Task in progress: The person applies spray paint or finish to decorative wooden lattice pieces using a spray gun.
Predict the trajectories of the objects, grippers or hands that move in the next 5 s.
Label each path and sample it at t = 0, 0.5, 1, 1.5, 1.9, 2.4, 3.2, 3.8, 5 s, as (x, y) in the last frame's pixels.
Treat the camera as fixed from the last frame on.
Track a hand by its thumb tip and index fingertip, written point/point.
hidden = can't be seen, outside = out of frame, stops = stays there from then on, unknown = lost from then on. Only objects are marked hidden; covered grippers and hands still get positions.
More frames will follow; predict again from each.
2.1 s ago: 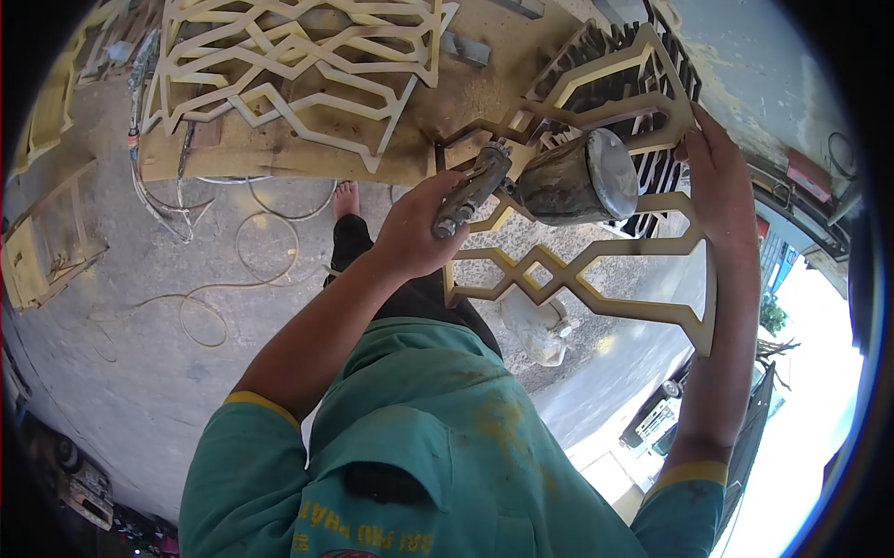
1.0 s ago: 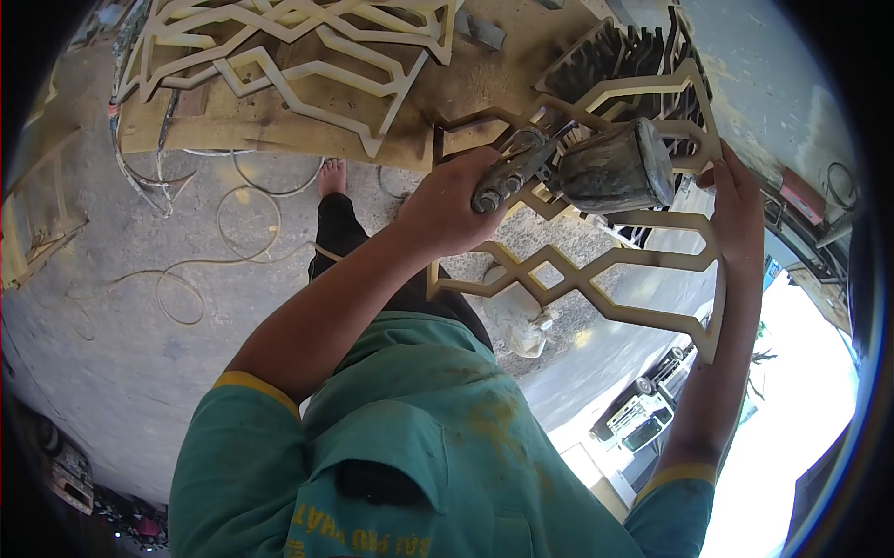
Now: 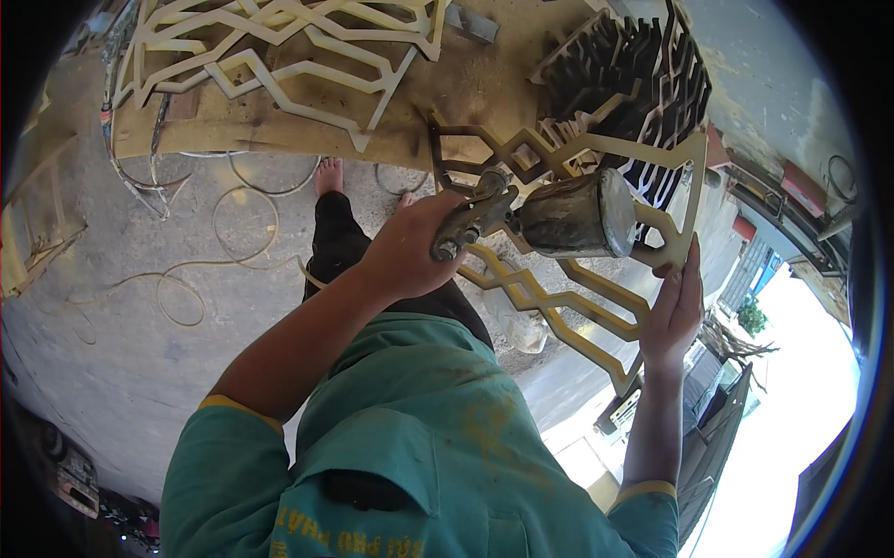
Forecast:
metal spray gun with paint cup: (514, 219) (518, 222) (486, 250) (479, 223) (481, 215) (498, 218) (473, 223) (461, 311) (685, 457)
partly stained wooden lattice panel: (573, 230) (574, 234) (569, 220) (552, 187) (551, 178) (551, 178) (555, 183) (615, 219) (605, 221)
left hand: (455, 247)/(465, 205) (457, 243)/(468, 198) (416, 261)/(446, 213) (417, 226)/(441, 181) (415, 221)/(441, 178) (432, 223)/(456, 181) (414, 235)/(432, 189) (379, 310)/(408, 264) (621, 462)/(682, 417)
right hand: (678, 274)/(692, 235) (673, 282)/(686, 244) (661, 298)/(680, 267) (664, 265)/(677, 225) (664, 257)/(675, 224) (666, 256)/(675, 224) (670, 264)/(675, 222) (725, 325)/(721, 302) (687, 316)/(681, 293)

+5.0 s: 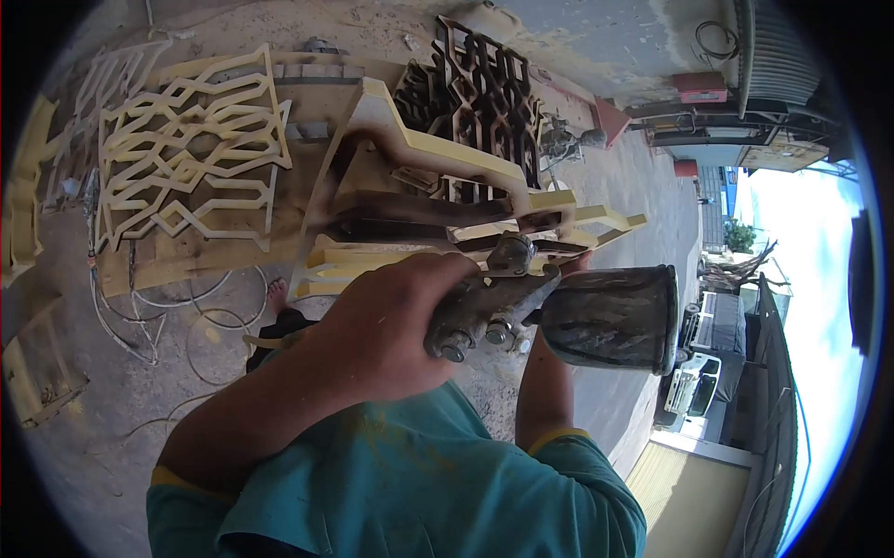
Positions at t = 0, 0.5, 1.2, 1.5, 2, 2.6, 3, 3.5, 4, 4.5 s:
metal spray gun with paint cup: (538, 310) (540, 312) (548, 303) (519, 297) (407, 297) (402, 296) (417, 290) (440, 204) (468, 174) (464, 171)
partly stained wooden lattice panel: (454, 213) (445, 219) (431, 235) (421, 223) (482, 214) (458, 204) (442, 185) (425, 179) (404, 177) (400, 176)
left hand: (452, 343)/(473, 268) (452, 348)/(475, 271) (463, 329)/(486, 261) (440, 321)/(461, 255) (350, 327)/(358, 283) (350, 332)/(355, 283) (363, 325)/(367, 281) (390, 253)/(389, 214) (432, 221)/(411, 180) (431, 215)/(411, 174)
right hand: (579, 240)/(563, 227) (580, 239)/(564, 227) (574, 240)/(558, 229) (579, 243)/(563, 233) (538, 192)/(539, 195) (488, 169)/(494, 175) (480, 196)/(481, 169) (474, 214)/(476, 187) (473, 201)/(465, 169) (479, 196)/(475, 160)

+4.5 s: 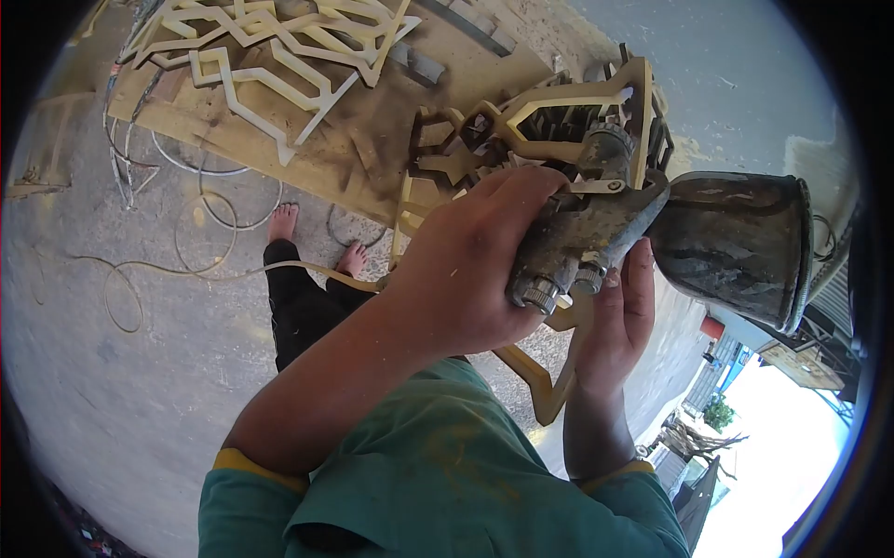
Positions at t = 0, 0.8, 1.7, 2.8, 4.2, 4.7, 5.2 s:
metal spray gun with paint cup: (643, 237) (619, 243) (602, 246) (534, 230) (509, 209) (566, 211) (506, 210)
partly stained wooden lattice panel: (517, 174) (517, 182) (513, 188) (515, 215) (515, 226) (511, 217) (514, 224)
left hand: (541, 264)/(561, 182) (519, 280)/(528, 193) (503, 276)/(528, 198) (455, 267)/(459, 200) (440, 250)/(441, 186) (485, 242)/(494, 171) (431, 251)/(435, 188)
right hand: (609, 277)/(628, 223) (618, 271)/(607, 239) (622, 277)/(618, 252) (628, 286)/(624, 256) (623, 272)/(640, 222) (628, 286)/(631, 235) (625, 273)/(632, 228)

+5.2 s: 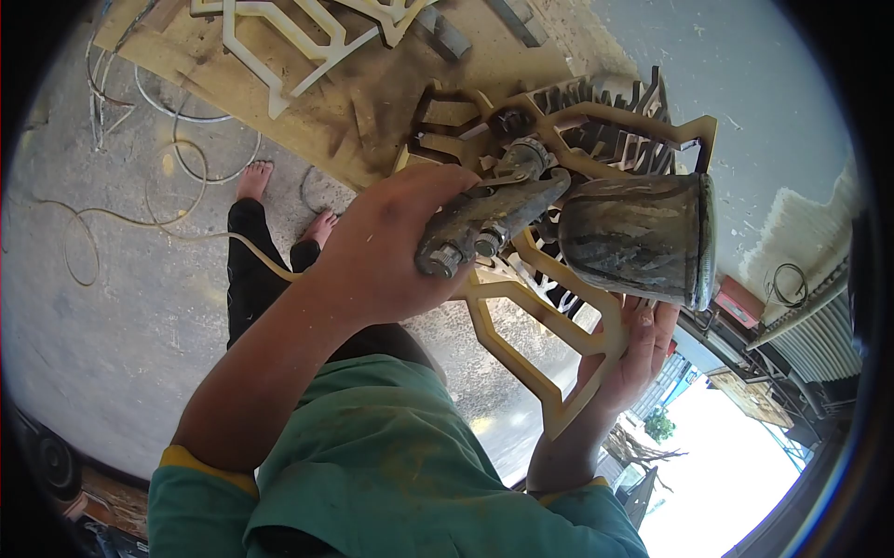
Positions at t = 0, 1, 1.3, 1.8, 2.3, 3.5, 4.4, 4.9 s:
metal spray gun with paint cup: (550, 226) (574, 215) (528, 226) (357, 359) (351, 214) (413, 170) (324, 165) (375, 228)
partly stained wooden lattice panel: (542, 237) (545, 233) (552, 248) (575, 195) (504, 163) (491, 156) stops
left hand: (452, 255)/(472, 182) (485, 249)/(498, 181) (424, 264)/(443, 199) (231, 353)/(284, 286) (175, 149)/(294, 48) (197, 120)/(360, 21) (195, 131)/(285, 61) (172, 161)/(322, 40)
right hand: (653, 315)/(662, 268) (653, 315)/(674, 261) (646, 311)/(665, 259) (668, 290)/(676, 243) (603, 276)/(637, 274) (595, 276)/(634, 264) stops

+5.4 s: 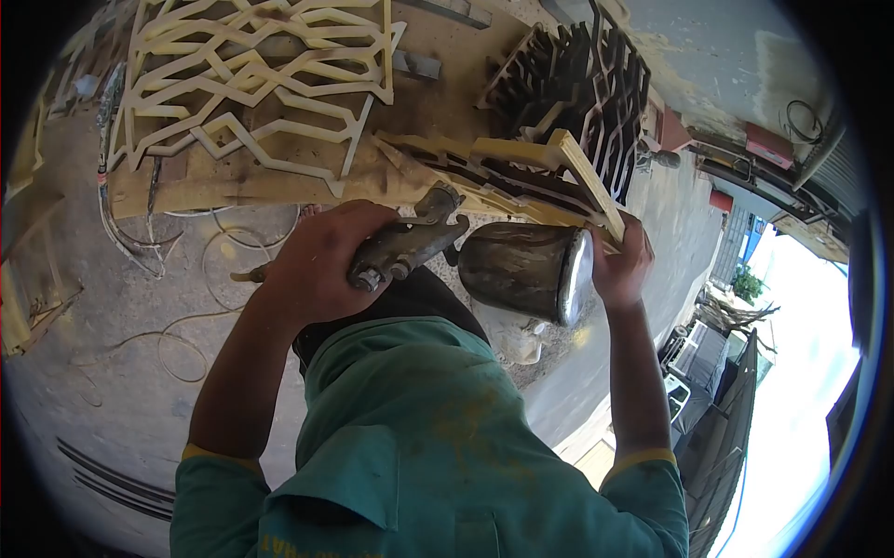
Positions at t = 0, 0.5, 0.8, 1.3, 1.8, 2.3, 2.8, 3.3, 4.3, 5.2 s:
metal spray gun with paint cup: (455, 258) (473, 254) (475, 253) (472, 256) (497, 276) (474, 268) (493, 296) (512, 300) (526, 318) (596, 301)
partly stained wooden lattice panel: (513, 181) (513, 181) (512, 182) (511, 182) (511, 185) (512, 183) (508, 184) (509, 184) (513, 184) (558, 236)
left hand: (376, 271)/(391, 220) (400, 270)/(411, 218) (410, 270)/(415, 221) (403, 279)/(412, 227) (416, 285)/(440, 234) (390, 282)/(412, 229) (407, 299)/(441, 247) (422, 304)/(457, 244) (432, 325)/(468, 265) (541, 332)/(545, 319)
right hand: (590, 227)/(611, 212) (590, 229)/(610, 216) (588, 230)/(609, 218) (587, 231)/(608, 220) (585, 230)/(608, 220) (583, 232)/(607, 220) (583, 233)/(608, 219) (584, 233)/(608, 218) (587, 236)/(607, 219) (620, 227)/(613, 194)

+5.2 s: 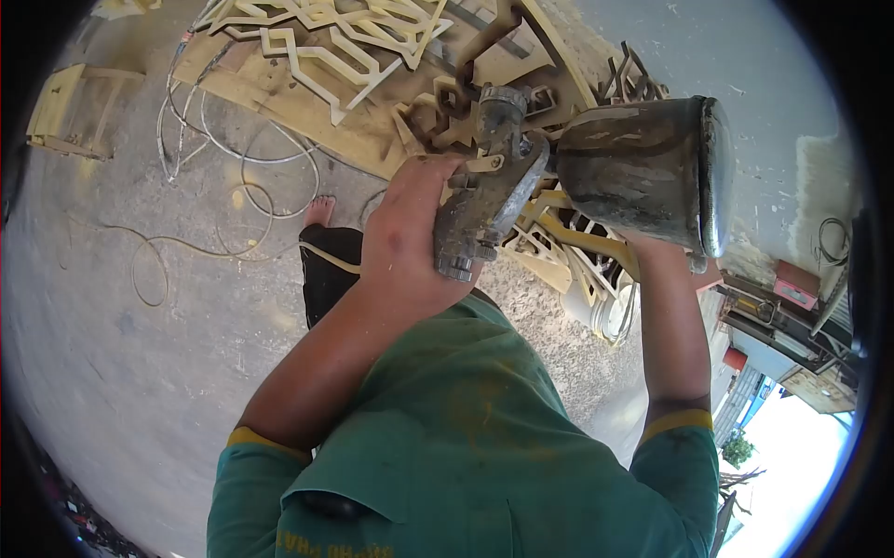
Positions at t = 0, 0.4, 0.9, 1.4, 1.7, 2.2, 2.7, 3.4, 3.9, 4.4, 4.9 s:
metal spray gun with paint cup: (552, 174) (557, 212) (516, 296) (509, 306) (499, 300) (426, 198) (323, 95) (395, 161) (392, 173) (381, 160) (388, 174)
partly stained wooden lattice panel: (524, 153) (528, 176) (546, 186) (559, 171) (538, 150) (506, 123) (501, 145) (526, 188) (538, 191) (529, 190) (518, 205)
left hand: (466, 230)/(462, 164) (480, 262)/(475, 213) (447, 325)/(461, 287) (442, 333)/(455, 296) (428, 340)/(433, 296) (330, 250)/(334, 183) (244, 187)/(248, 115) (312, 250)/(292, 176) (313, 265)/(296, 203) (304, 257)/(285, 196) (314, 259)/(294, 193)
right hand: (599, 135)/(596, 118) (596, 134)/(582, 111) (620, 209)/(628, 194) (631, 209)/(636, 229) (624, 199)/(626, 216) (613, 205)/(614, 191) (605, 207)/(614, 179) (614, 201)/(612, 192) (609, 206)/(610, 203) (611, 213)/(612, 208) (611, 214)/(611, 210)

